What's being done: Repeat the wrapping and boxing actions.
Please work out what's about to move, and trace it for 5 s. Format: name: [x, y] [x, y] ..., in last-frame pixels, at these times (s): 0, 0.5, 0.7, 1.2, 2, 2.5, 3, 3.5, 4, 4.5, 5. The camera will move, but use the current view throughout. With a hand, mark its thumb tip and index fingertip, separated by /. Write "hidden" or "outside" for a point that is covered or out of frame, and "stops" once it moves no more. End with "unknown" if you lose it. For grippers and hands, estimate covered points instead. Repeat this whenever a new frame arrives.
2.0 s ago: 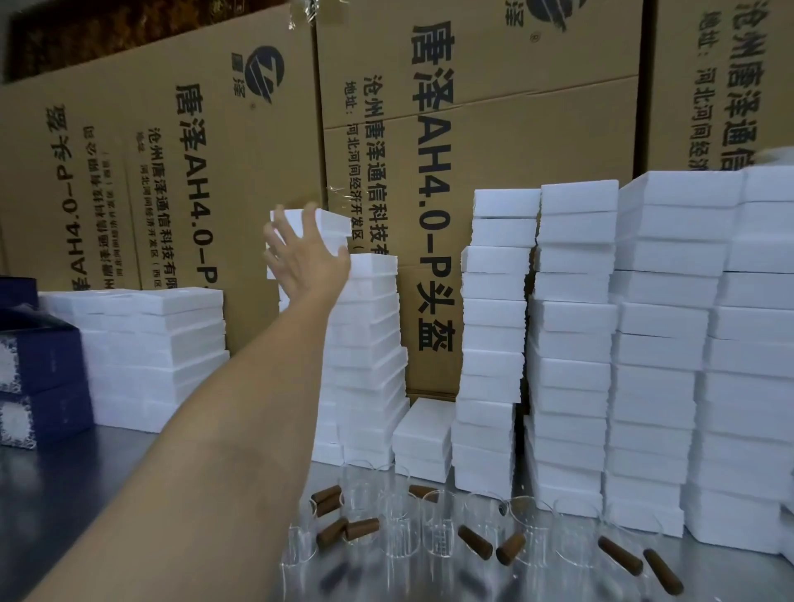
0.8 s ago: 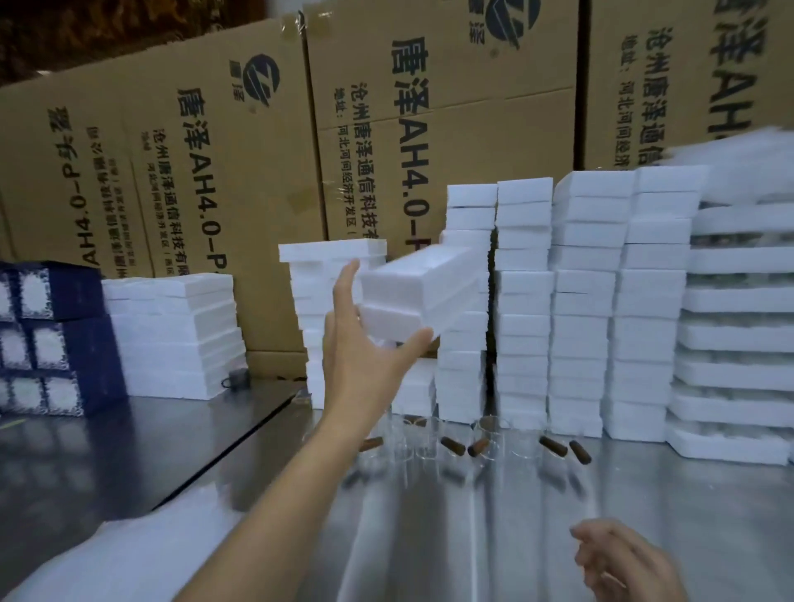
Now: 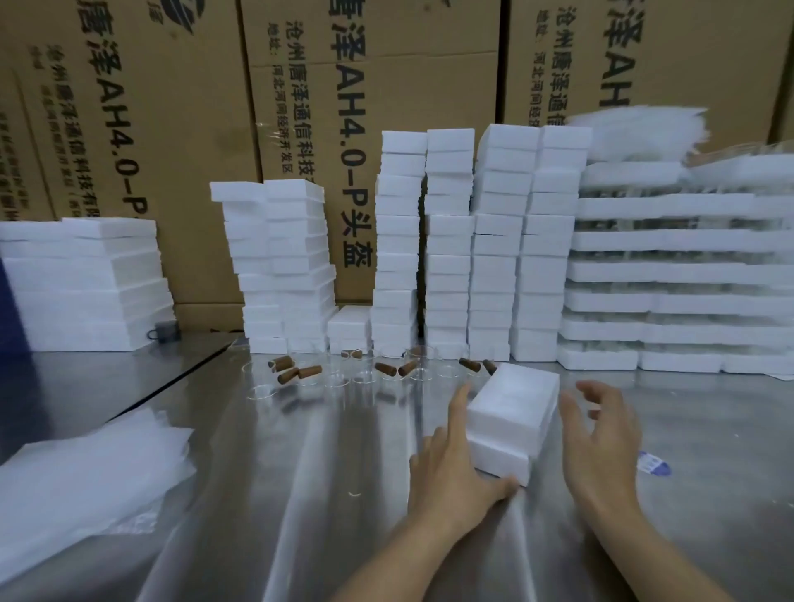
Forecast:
white foam box half: [514, 402] [553, 391] [556, 390] [575, 391] [597, 385] [621, 391] [629, 403] stops
white foam box half: [504, 456] [536, 445] [535, 438] [581, 453] [560, 422] [559, 427] [567, 429] [582, 436] stops
bubble wrap pouch: hidden hidden hidden [66, 492] [398, 459] [415, 463] [415, 456] [424, 460] stops
glass cup with wooden handle: [259, 379] [259, 379] [259, 379] [259, 379] [259, 379] [259, 379] [259, 379] [259, 379] [247, 384] [361, 384] [435, 400]
left hand: [525, 484]/[468, 378] [532, 457]/[517, 378] [452, 430]/[449, 380] [105, 468]/[95, 456] [436, 434]/[416, 408] [351, 434]/[356, 418] [350, 430]/[348, 407] [274, 404]/[271, 371] [263, 385]/[257, 385] [377, 393]/[372, 368] [422, 422]/[436, 370]
right hand: [567, 396]/[575, 386] [518, 430]/[520, 399] [518, 438]/[519, 410] [506, 461]/[502, 427] [527, 447]/[526, 419] [557, 426]/[563, 397] [528, 438]/[525, 418] [523, 449]/[521, 429] [515, 453]/[514, 431] [502, 441]/[498, 396] [490, 412]/[488, 373]

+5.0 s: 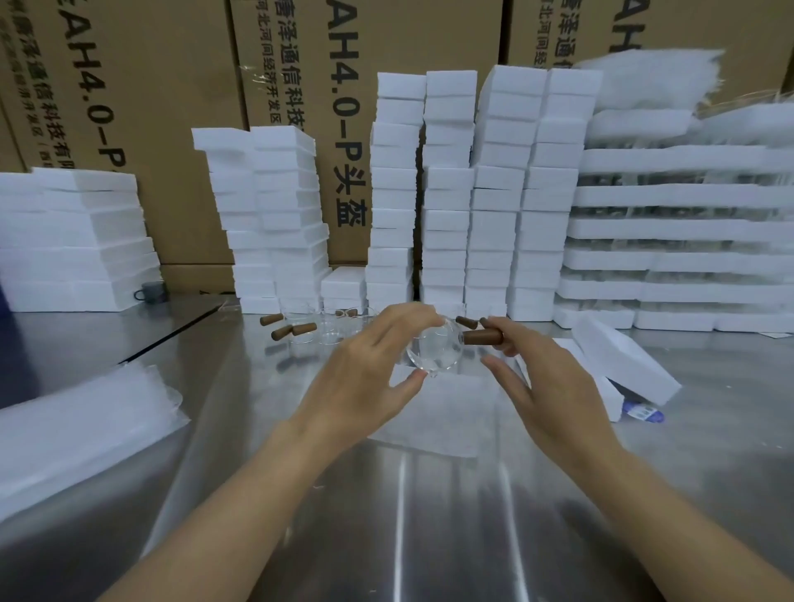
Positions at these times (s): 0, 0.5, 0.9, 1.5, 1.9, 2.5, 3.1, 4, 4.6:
glass cup with wooden handle: [434, 346] [444, 310] [444, 311] [436, 312] [436, 307] [430, 302] [422, 305] [425, 338] [444, 346]
left hand: [422, 368]/[437, 314] [435, 344]/[407, 274] [428, 341]/[403, 281] [417, 342]/[400, 279] [423, 343]/[400, 277] [435, 330]/[403, 275] [423, 330]/[397, 279] [438, 354]/[419, 289] [436, 339]/[430, 319]
right hand: [490, 358]/[490, 320] [505, 333]/[501, 320] [504, 330]/[505, 309] [493, 332]/[492, 314] [492, 330]/[489, 317] [500, 310]/[471, 366] [486, 314]/[459, 373] [468, 346]/[456, 356] [449, 377]/[465, 325]

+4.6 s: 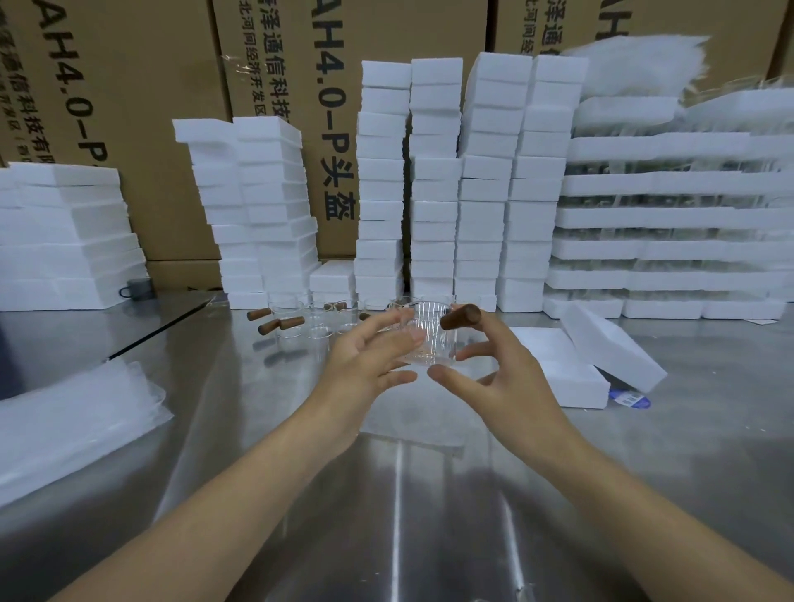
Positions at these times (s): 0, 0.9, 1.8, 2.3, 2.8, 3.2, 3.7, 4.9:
bubble wrap pouch: [412, 410] [412, 410] [412, 410] [389, 399] [381, 399] [364, 385] [391, 384] [416, 333]
glass cup with wooden handle: [426, 333] [431, 338] [413, 337] [484, 304] [500, 316] [441, 332] [444, 342] [433, 327]
left hand: [419, 327]/[415, 308] [423, 329]/[438, 343] [397, 322]/[428, 354] [441, 395]/[435, 372] [430, 403]/[419, 407] [390, 350]/[398, 376] [387, 351]/[394, 376] [378, 310]/[363, 266]
right hand: [433, 366]/[449, 313] [433, 374]/[455, 314] [444, 355]/[443, 354] [509, 331]/[486, 351] [510, 342]/[491, 356] [473, 345]/[460, 370] [473, 353]/[463, 384] [445, 365]/[446, 367]

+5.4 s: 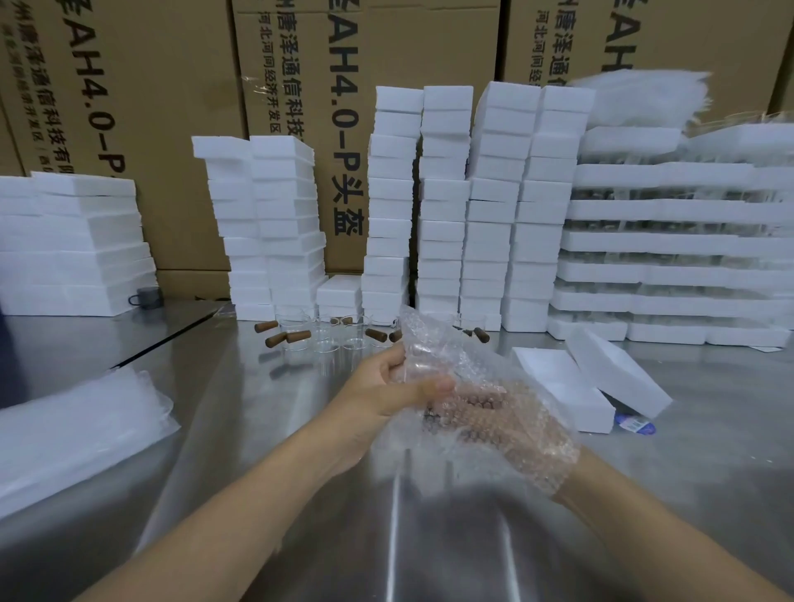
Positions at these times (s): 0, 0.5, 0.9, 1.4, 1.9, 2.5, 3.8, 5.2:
bubble wrap pouch: [471, 397] [464, 388] [443, 375] [449, 378] [437, 363] [444, 382] [439, 399] [406, 406]
glass cup with wooden handle: [434, 362] [425, 367] [406, 359] [427, 373] [421, 371] [426, 387] [441, 389] [403, 393]
left hand: [454, 385]/[430, 349] [428, 346]/[443, 331] [412, 330]/[398, 333] [438, 360]/[421, 358] [420, 342]/[435, 359] [444, 365]/[443, 368] [466, 393]/[453, 355] [439, 413]/[423, 350]

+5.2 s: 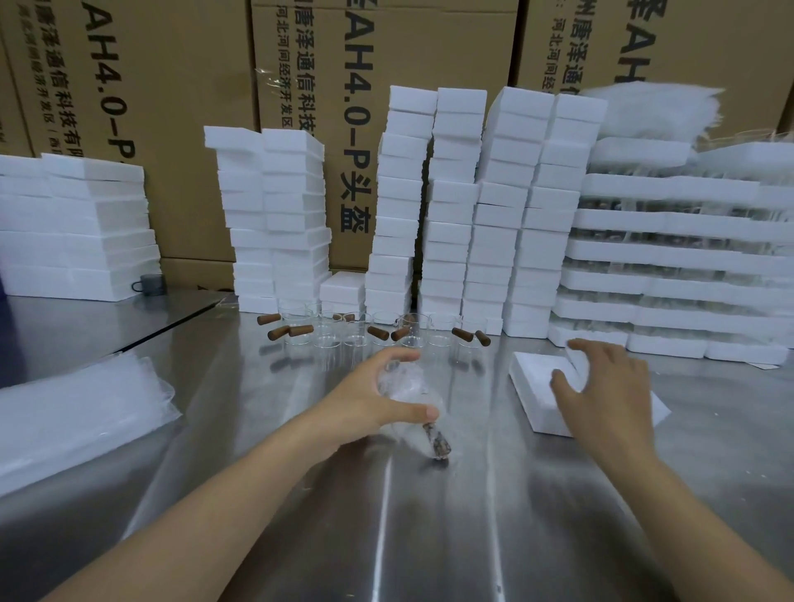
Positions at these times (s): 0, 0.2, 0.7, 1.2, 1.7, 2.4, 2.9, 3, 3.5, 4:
white foam box half: [614, 382] [609, 374] [463, 354] [407, 423] stops
white foam box half: [548, 392] [548, 392] [548, 392] [548, 392] [548, 392] [548, 392] [548, 392] [548, 392] [554, 386] [518, 353]
bubble wrap pouch: [409, 403] [402, 412] [354, 338] [380, 355] [393, 367] [397, 393] stops
glass cup with wooden handle: [406, 391] [391, 405] [347, 348] [374, 361] [383, 372] [383, 394] stops
left hand: [441, 413]/[427, 349] [415, 426]/[414, 372] [355, 316]/[352, 317] [401, 354]/[382, 325] [404, 388]/[393, 348] [412, 398]/[413, 351] [397, 407]/[417, 360] [392, 410]/[420, 355] [372, 401]/[383, 366] [381, 398]/[390, 363]
right hand: [561, 376]/[571, 348] [587, 384]/[625, 373] [499, 405]/[499, 372] [462, 444]/[453, 422] [464, 442]/[458, 423] [466, 442]/[458, 429] [466, 444]/[458, 430] [466, 444]/[457, 430] [514, 406]/[526, 375] [538, 373]/[537, 353]

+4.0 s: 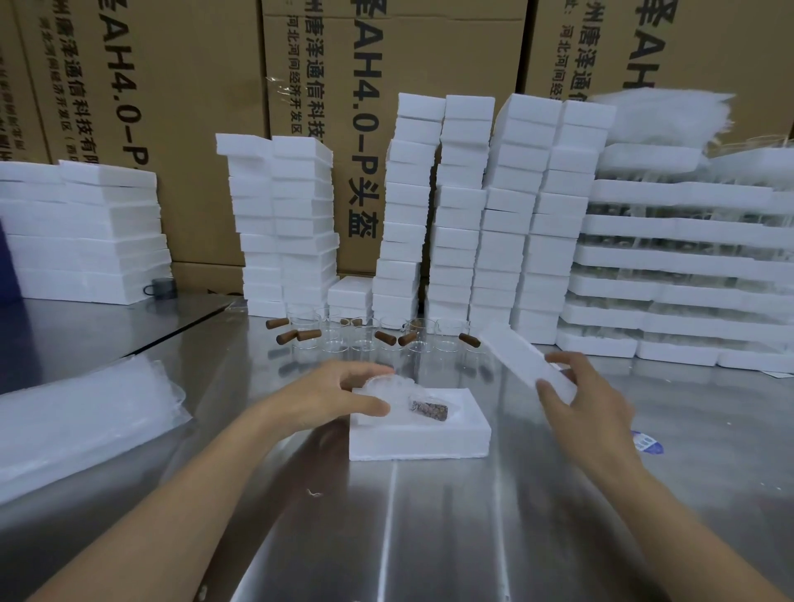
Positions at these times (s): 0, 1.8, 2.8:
white foam box half: [527, 361] [417, 393] [421, 365]
left hand: [388, 404]/[397, 369] [377, 363]/[367, 393] [400, 336]/[400, 347]
right hand: [546, 380]/[545, 360] [480, 382]/[470, 365] unknown

